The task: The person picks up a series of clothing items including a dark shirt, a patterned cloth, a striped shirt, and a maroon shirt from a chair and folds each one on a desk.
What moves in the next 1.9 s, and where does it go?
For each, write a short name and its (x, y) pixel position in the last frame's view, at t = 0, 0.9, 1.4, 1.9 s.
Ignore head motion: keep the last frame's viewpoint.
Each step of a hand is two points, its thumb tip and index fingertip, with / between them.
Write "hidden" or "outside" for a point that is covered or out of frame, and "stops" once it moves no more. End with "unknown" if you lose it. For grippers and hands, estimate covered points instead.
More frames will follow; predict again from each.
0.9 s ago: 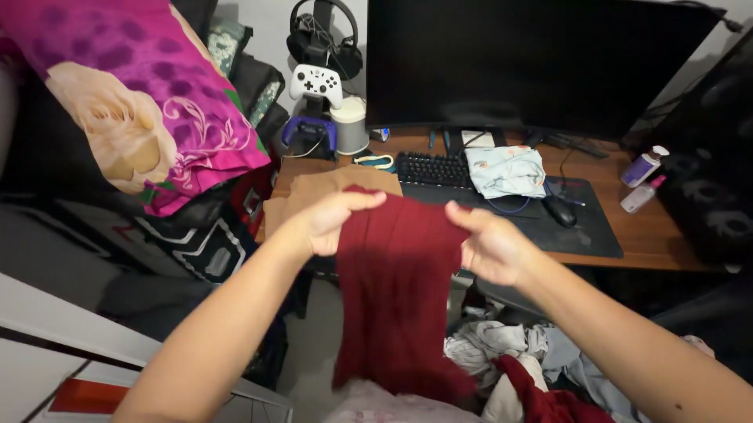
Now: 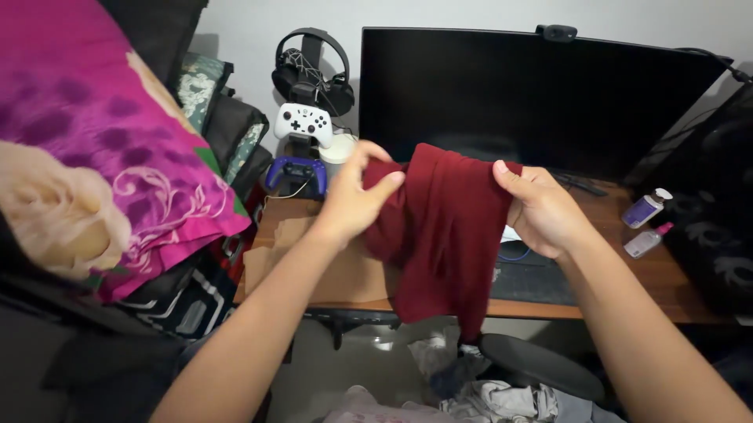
maroon shirt: (445, 235) (397, 184) (413, 143) (413, 120)
left hand: (397, 178)/(375, 148) (340, 120)/(342, 128) (357, 60)/(361, 63) (332, 106)/(341, 97)
right hand: (502, 161)/(470, 178) (492, 118)/(465, 133) (512, 64)/(488, 80) (507, 127)/(492, 136)

